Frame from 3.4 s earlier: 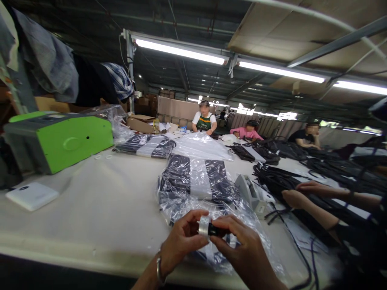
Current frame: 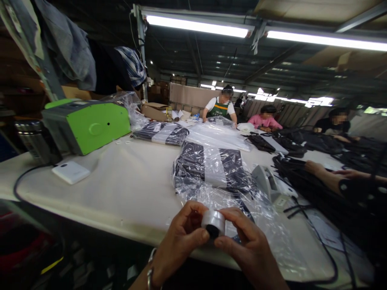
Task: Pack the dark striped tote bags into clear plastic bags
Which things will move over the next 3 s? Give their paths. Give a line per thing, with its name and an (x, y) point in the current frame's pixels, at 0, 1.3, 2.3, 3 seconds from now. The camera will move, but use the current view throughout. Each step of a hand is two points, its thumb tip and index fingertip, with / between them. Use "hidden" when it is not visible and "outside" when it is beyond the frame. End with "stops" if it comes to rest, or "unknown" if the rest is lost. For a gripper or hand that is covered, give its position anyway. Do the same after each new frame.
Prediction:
small clear tape roll: (213, 222) (208, 222) (203, 207) (202, 219)
black tape spool core: (212, 230) (208, 231) (202, 215) (201, 228)
left hand: (209, 234)/(207, 217) (209, 229)/(210, 219) (199, 210)/(200, 204) (198, 225)/(200, 216)
right hand: (216, 236)/(214, 217) (218, 228)/(213, 216) (207, 218)/(207, 203) (209, 229)/(206, 215)

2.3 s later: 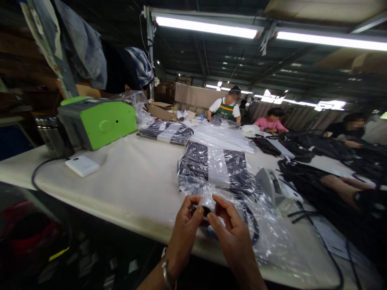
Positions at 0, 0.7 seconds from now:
small clear tape roll: (207, 204) (206, 215)
black tape spool core: (206, 211) (206, 224)
left hand: (204, 206)/(205, 201) (203, 221)/(205, 213)
right hand: (212, 214)/(211, 201) (214, 225)/(211, 211)

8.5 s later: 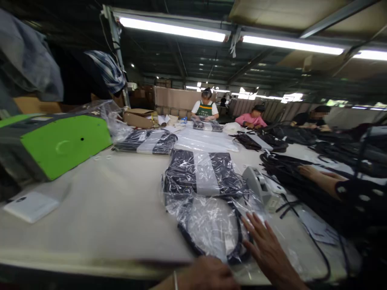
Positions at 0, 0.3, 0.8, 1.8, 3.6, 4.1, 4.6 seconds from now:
right hand: (245, 239)/(242, 218) (242, 235)/(238, 218) (207, 203)/(207, 194) (202, 188)/(202, 187) (266, 185)/(270, 191) (280, 193)/(281, 199) (264, 203)/(269, 214)

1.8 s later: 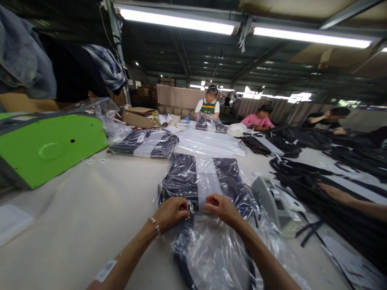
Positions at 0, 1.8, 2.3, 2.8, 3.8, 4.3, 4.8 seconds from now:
left hand: (188, 213)/(187, 211) (195, 200)/(190, 202) (195, 200)/(191, 203) (194, 202)/(192, 203) (193, 203)/(191, 202) (194, 202)/(191, 199) (164, 191)/(158, 187)
right hand: (205, 205)/(205, 202) (285, 204)/(290, 212) (305, 219)/(307, 226) (284, 229)/(290, 244) (207, 204)/(215, 201) (220, 203)/(223, 200) (239, 191)/(246, 191)

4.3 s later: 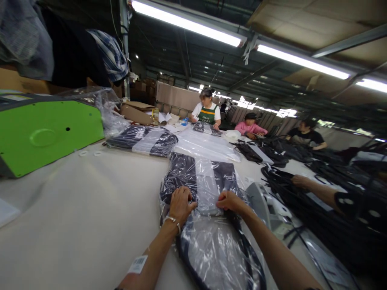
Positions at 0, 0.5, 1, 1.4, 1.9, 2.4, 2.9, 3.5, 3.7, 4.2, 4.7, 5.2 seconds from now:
dark striped tote bag in clear plastic bag: (207, 194) (206, 195) (204, 191) (204, 189) (200, 198) (192, 199) (192, 199) (191, 200) (188, 198) (190, 195) (194, 192) (194, 192)
left hand: (194, 203)/(191, 199) (165, 190)/(158, 185) (174, 170)/(175, 163) (189, 236)/(196, 225) (154, 264)/(172, 254) outside outside outside outside (138, 215)/(143, 216) (157, 197)/(156, 202) (154, 191)/(155, 197)
right hand: (218, 206)/(221, 203) (236, 194)/(241, 195) (238, 214)/(235, 217) (236, 261)/(233, 263) (203, 250)/(199, 251) outside (165, 243)/(165, 216) (137, 255)/(132, 247) (136, 245)/(132, 246) (154, 217)/(156, 227) (183, 224)/(183, 234) (183, 229)/(183, 233)

